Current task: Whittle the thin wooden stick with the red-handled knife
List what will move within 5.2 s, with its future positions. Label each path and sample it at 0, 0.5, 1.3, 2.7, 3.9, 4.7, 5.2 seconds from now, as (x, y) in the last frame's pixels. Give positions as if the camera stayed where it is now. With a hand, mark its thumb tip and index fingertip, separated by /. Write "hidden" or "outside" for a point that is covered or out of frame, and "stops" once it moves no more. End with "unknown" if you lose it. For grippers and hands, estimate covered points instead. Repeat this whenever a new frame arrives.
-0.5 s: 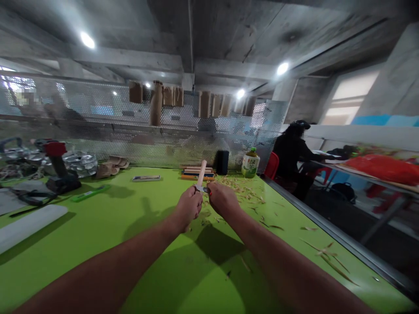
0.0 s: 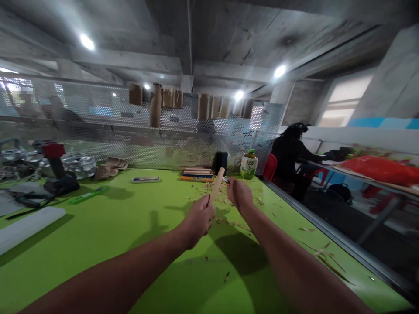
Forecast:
thin wooden stick: (212, 199) (200, 192) (206, 193) (198, 192) (205, 208) (194, 210) (196, 215)
red-handled knife: (228, 181) (207, 192) (248, 185) (209, 188) (226, 189) (207, 189) (219, 185)
left hand: (216, 207)/(217, 203) (206, 199)/(206, 199) (208, 200)/(211, 201) (205, 197)/(208, 190) (210, 201)/(214, 205) (204, 197)/(204, 197) (208, 201)/(210, 199)
right hand: (230, 183)/(227, 183) (211, 190)/(209, 193) (240, 174)/(238, 177) (214, 190)/(211, 191) (217, 181)/(213, 182) (209, 192)/(208, 194) (221, 187)/(219, 186)

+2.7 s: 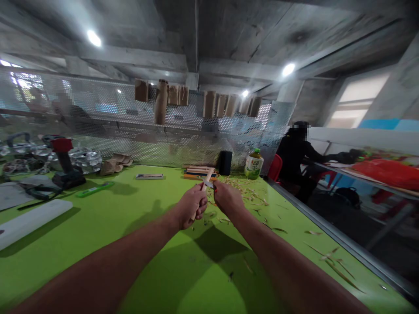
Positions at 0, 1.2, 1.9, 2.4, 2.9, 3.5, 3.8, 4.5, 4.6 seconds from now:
thin wooden stick: (202, 191) (209, 207) (198, 208) (199, 214) (203, 212) (199, 210) (202, 210) (199, 209) (200, 208)
red-handled knife: (213, 187) (230, 188) (210, 188) (223, 184) (221, 182) (211, 188) (214, 187) (224, 183) (217, 188)
left hand: (209, 196)/(212, 189) (214, 200)/(218, 204) (208, 196)/(208, 196) (212, 200)/(214, 198) (218, 201)/(220, 197) (209, 197)/(210, 196) (211, 199)/(214, 197) (209, 196)/(211, 190) (208, 194)/(210, 190)
right hand: (218, 189)/(215, 190) (221, 181)/(217, 181) (213, 191)/(211, 193) (225, 187)/(223, 186) (226, 186)/(223, 187) (212, 190)/(212, 193) (216, 188)/(215, 189) (224, 185)/(222, 183) (217, 188)/(215, 188)

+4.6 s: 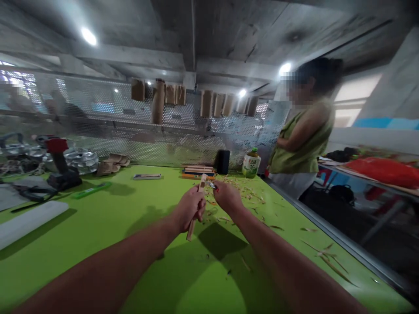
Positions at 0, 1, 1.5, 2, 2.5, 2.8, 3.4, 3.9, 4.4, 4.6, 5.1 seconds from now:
thin wooden stick: (197, 207) (197, 211) (199, 210) (200, 213) (199, 209) (216, 228) (197, 207) (216, 227) (198, 208) (200, 211) (207, 198)
red-handled knife: (214, 187) (225, 181) (212, 185) (230, 178) (211, 186) (234, 182) (210, 187) (234, 181) (211, 186) (212, 186) (228, 186)
left hand: (205, 193)/(207, 189) (208, 196)/(210, 192) (209, 196)/(212, 195) (212, 202)/(212, 192) (207, 196)/(210, 195) (229, 212)/(231, 204) (208, 194)/(209, 191) (226, 207)/(230, 204) (209, 194)/(211, 195) (211, 197)/(213, 193) (209, 201)/(206, 208)
right hand: (215, 187)/(212, 187) (225, 183)/(223, 182) (213, 186)/(212, 188) (229, 181)/(227, 180) (212, 186)/(211, 188) (232, 183)/(231, 186) (212, 187)/(212, 191) (235, 182)/(232, 184) (212, 188)/(210, 188) (213, 185)/(211, 185) (222, 177)/(215, 179)

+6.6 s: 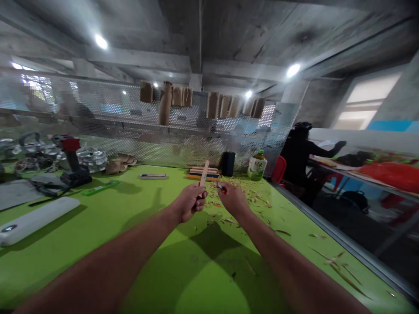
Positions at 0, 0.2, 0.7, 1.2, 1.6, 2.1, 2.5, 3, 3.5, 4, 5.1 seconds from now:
thin wooden stick: (202, 184) (205, 186) (204, 186) (204, 188) (213, 198) (215, 201) (209, 195) (214, 198) (230, 204) (207, 186) (231, 201)
red-handled knife: (221, 187) (214, 192) (211, 193) (212, 190) (221, 185) (224, 183) (227, 185) (223, 186) (259, 179) (214, 191) (248, 178)
left hand: (206, 189)/(205, 189) (211, 197)/(209, 194) (211, 196)/(208, 194) (211, 197)/(209, 195) (220, 205)/(219, 201) (224, 212)/(224, 205) (215, 203)/(218, 195) (220, 203)/(223, 198) (233, 218)/(236, 212) (212, 196)/(212, 193) (232, 216)/(235, 202)
right hand: (220, 190)/(218, 189) (215, 195)/(214, 197) (214, 195)/(212, 198) (215, 193)/(213, 196) (225, 187)/(222, 189) (230, 185)/(227, 187) (228, 186)/(225, 185) (227, 186)/(225, 188) (256, 179)/(255, 182) (216, 192)/(215, 196) (246, 180)/(245, 182)

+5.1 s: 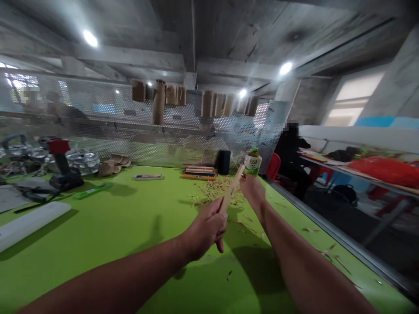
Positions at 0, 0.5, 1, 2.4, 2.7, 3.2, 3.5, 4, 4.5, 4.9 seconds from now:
thin wooden stick: (227, 200) (208, 186) (204, 184) (211, 191) (213, 189) (190, 177) (191, 180) (197, 185) (205, 188) (203, 185)
red-handled knife: (244, 176) (215, 187) (210, 189) (243, 184) (241, 182) (217, 193) (220, 186) (205, 193) (213, 186) (208, 188)
left hand: (227, 215)/(230, 200) (210, 195)/(213, 195) (204, 190)/(205, 188) (209, 195)/(213, 186) (204, 191)/(213, 186) (202, 183)/(201, 184) (193, 180)/(197, 184) (199, 186)/(200, 186) (205, 188)/(208, 188) (204, 188)/(204, 188)
right hand: (241, 177)/(241, 180) (215, 189)/(214, 189) (212, 189)/(211, 193) (236, 170)/(233, 171) (231, 175)/(233, 177) (204, 192)/(209, 196) (211, 182)/(213, 193) (208, 195)/(206, 198) (215, 188)/(214, 191) (211, 189)/(210, 193)

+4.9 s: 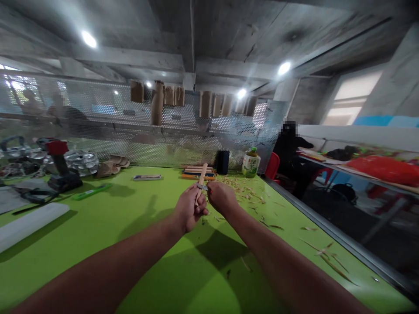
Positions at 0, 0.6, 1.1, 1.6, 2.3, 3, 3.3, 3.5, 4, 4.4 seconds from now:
thin wooden stick: (201, 185) (224, 201) (206, 190) (211, 194) (198, 192) (198, 200) (215, 216) (199, 206) (198, 204) (219, 224)
red-handled knife: (207, 188) (213, 185) (218, 182) (226, 184) (215, 181) (209, 191) (232, 183) (228, 183) (209, 191) (237, 185)
left hand: (202, 188)/(203, 188) (220, 204)/(225, 201) (211, 198)/(211, 187) (214, 203)/(216, 200) (205, 189)/(204, 193) (206, 198)/(205, 199) (220, 211)/(221, 208) (207, 203)/(209, 201) (205, 201)/(207, 201) (220, 214)/(222, 211)
right hand: (209, 189)/(209, 193) (231, 181)/(229, 183) (213, 183)/(211, 183) (218, 176)/(216, 182) (214, 183)/(212, 182) (212, 193)/(211, 196) (231, 185)/(229, 187) (227, 185)/(225, 184) (212, 192)/(212, 196) (234, 186)/(232, 189)

